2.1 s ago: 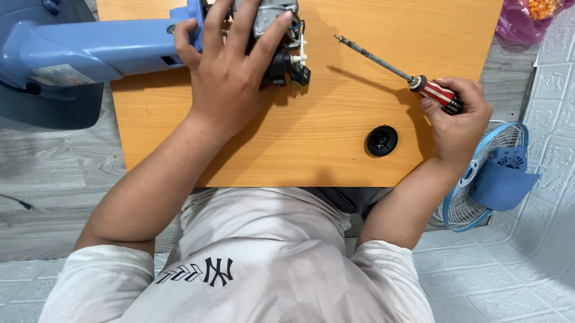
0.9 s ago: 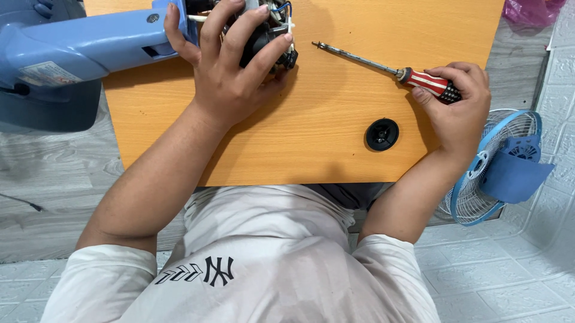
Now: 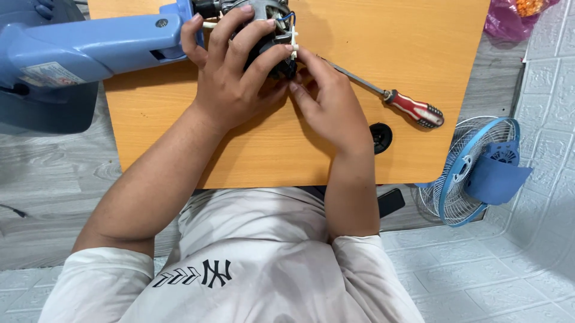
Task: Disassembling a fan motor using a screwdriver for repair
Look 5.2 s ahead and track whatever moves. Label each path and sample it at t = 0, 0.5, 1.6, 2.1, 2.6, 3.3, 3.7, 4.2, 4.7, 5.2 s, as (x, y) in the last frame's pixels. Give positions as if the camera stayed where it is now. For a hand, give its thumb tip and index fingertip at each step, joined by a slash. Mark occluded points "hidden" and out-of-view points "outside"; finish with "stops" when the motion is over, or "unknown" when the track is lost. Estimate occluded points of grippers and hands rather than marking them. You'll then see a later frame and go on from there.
red and white striped screwdriver: (388, 95) (388, 95) (388, 95) (388, 95) (388, 95) (388, 95) (388, 95) (379, 105) (396, 107) (392, 118)
blue fan body with exposed motor: (112, 47) (124, 41) (136, 41) (131, 45) (130, 43) (128, 43) (115, 44) stops
left hand: (297, 60)/(290, 45) (299, 61)/(291, 41) (296, 69)/(289, 62) (294, 69)/(284, 69) (290, 67)/(284, 65) (290, 74)/(282, 67) (292, 70)/(281, 69) stops
right hand: (295, 89)/(293, 49) (291, 80)/(288, 50) (285, 85)/(286, 55) (285, 86)/(285, 56) (283, 84)/(285, 55) (285, 89)/(293, 50) (411, 110)/(432, 94) (398, 139)/(421, 114) (417, 135)/(443, 118) (420, 144)/(445, 124)

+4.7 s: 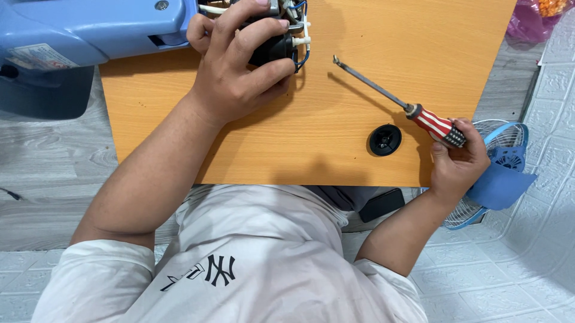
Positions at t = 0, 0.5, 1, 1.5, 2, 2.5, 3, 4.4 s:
red and white striped screwdriver: (410, 109) (405, 120) (399, 119) (392, 116) (390, 114) (393, 116) (417, 108) (404, 102)
left hand: (302, 63)/(291, 63) (302, 65)/(292, 66) (303, 68)/(302, 66) (305, 91)/(303, 71) (306, 80)/(298, 76) (309, 86)/(303, 82) (316, 47)/(311, 33) (314, 35)/(293, 37)
right hand: (428, 139)/(457, 123) (432, 149)/(459, 129) (430, 149)/(455, 127) (424, 143)/(448, 120) (426, 143)/(448, 119) (432, 145)/(452, 121) (456, 144)/(477, 117) (448, 136)/(469, 114)

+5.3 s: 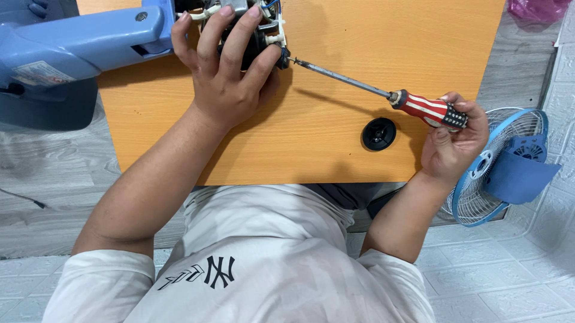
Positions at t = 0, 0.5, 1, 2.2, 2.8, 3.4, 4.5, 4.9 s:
red and white striped screwdriver: (395, 98) (413, 98) (405, 66) (402, 26) (435, 70) (404, 73) (395, 75) (394, 74)
blue fan body with exposed motor: (106, 41) (109, 42) (114, 42) (109, 38) (105, 32) (125, 13) (126, 11) (122, 14)
left hand: (280, 45)/(273, 45) (277, 45)/(275, 44) (288, 52)/(281, 46) (286, 49)/(275, 50) (289, 44)/(275, 50) (293, 45)/(280, 43) (292, 52)/(282, 45) (291, 53)/(281, 46)
right hand: (439, 130)/(459, 105) (457, 125)/(469, 101) (416, 108)/(418, 77) (418, 84)/(428, 54) (510, 60)/(514, 37) (485, 65)/(500, 52) (475, 83)/(497, 63) (456, 90)/(509, 48)

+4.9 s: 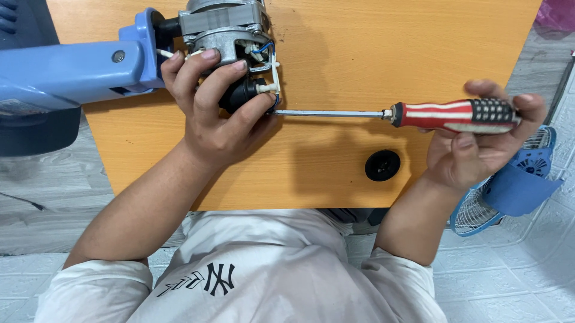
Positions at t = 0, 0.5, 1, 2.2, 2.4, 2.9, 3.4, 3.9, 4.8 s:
red and white striped screwdriver: (395, 115) (395, 114) (396, 113) (385, 109) (384, 112) (385, 110) (386, 111) (384, 109) (390, 103)
blue fan body with exposed motor: (93, 72) (91, 75) (84, 79) (77, 93) (75, 92) (77, 92) (78, 91) (81, 90) (84, 92)
left hand: (282, 96)/(270, 93) (279, 95)/(271, 95) (280, 96)/(269, 97) (279, 108)/(262, 101) (278, 110)/(261, 103) (273, 106)/(263, 101) (275, 104)/(264, 102) (277, 103)/(266, 102) (282, 108)/(268, 102)
right hand: (462, 140)/(524, 104) (485, 143)/(514, 89) (473, 147)/(520, 92) (454, 131)/(501, 94) (476, 140)/(487, 95) (469, 140)/(487, 92) (454, 129)/(493, 95) (465, 133)/(477, 96) (470, 120)/(508, 90)

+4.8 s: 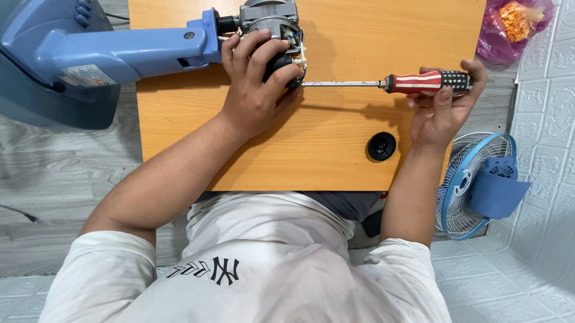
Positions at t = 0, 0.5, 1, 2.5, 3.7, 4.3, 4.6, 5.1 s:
red and white striped screwdriver: (386, 84) (383, 84) (383, 84) (380, 83) (381, 82) (380, 96) (416, 92) (427, 90)
blue fan body with exposed motor: (147, 55) (147, 54) (147, 52) (147, 48) (141, 46) stops
left hand: (306, 82)/(299, 70) (304, 79)/(299, 69) (301, 77)/(303, 63) (298, 78)/(300, 60) (204, 54)/(195, 2) (206, 39)/(198, 4) (206, 38)/(197, 6) (194, 40)/(198, 1)
right hand: (450, 88)/(473, 66) (446, 76)/(447, 69) (446, 73)/(443, 70) (443, 71)/(440, 70) (445, 70)/(441, 69) (453, 71)/(432, 74) (477, 74)/(451, 73) (481, 79)/(456, 77)

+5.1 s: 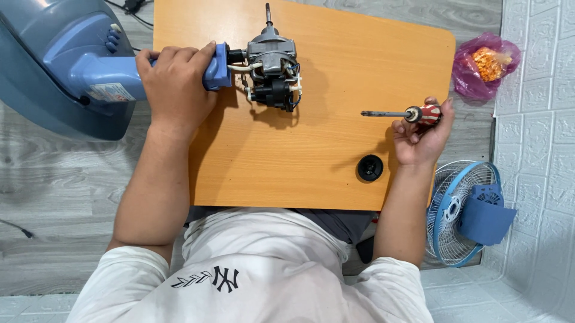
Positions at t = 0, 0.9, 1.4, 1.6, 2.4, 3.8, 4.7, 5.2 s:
red and white striped screwdriver: (409, 114) (407, 101) (395, 104) (407, 101) (425, 90) (421, 86) stops
blue fan body with exposed motor: (156, 75) outside outside outside (221, 41) (230, 53) stops
left hand: (204, 72)/(210, 40) outside outside outside (248, 52)/outside outside (205, 19)/outside (267, 30)/outside
right hand: (454, 105)/(432, 102) (457, 95)/(438, 95) (445, 100)/(426, 100) (455, 98)/(435, 98) (464, 97)/(437, 109) stops

